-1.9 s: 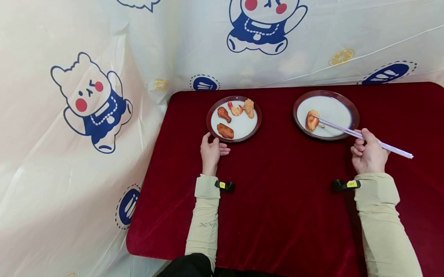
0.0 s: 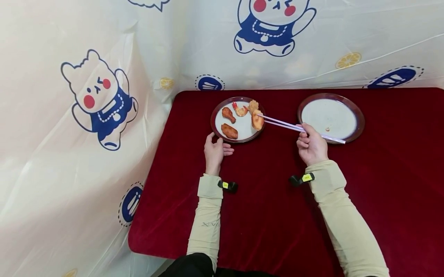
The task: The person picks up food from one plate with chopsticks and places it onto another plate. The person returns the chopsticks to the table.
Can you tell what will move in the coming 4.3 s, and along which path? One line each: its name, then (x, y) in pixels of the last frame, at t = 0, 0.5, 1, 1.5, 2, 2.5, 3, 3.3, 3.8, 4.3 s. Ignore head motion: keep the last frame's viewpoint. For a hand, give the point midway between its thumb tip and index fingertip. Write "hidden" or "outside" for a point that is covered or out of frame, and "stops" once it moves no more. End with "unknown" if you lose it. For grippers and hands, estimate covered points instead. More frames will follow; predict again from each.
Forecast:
light purple chopsticks: (301, 129) (292, 131) (288, 130) (286, 129) (288, 129) (305, 128) (315, 146) (303, 159) (289, 173) (285, 175)
golden fried chicken wing: (257, 120) (251, 126) stops
right hand: (295, 123) (285, 125) (280, 123) (277, 122) (279, 121) (293, 120) (299, 139) (284, 157) (278, 175) (277, 178)

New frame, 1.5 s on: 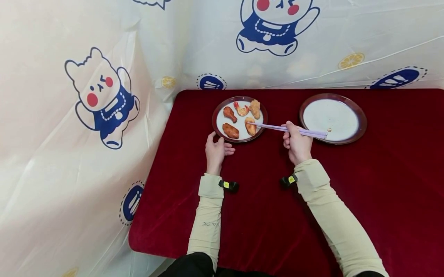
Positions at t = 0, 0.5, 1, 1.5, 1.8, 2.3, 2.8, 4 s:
light purple chopsticks: (288, 129) (290, 129) (307, 128) (317, 146) (304, 159) (290, 173) (286, 175) (286, 177)
right hand: (279, 122) (281, 120) (295, 120) (301, 139) (286, 157) (279, 174) (278, 178) (280, 183)

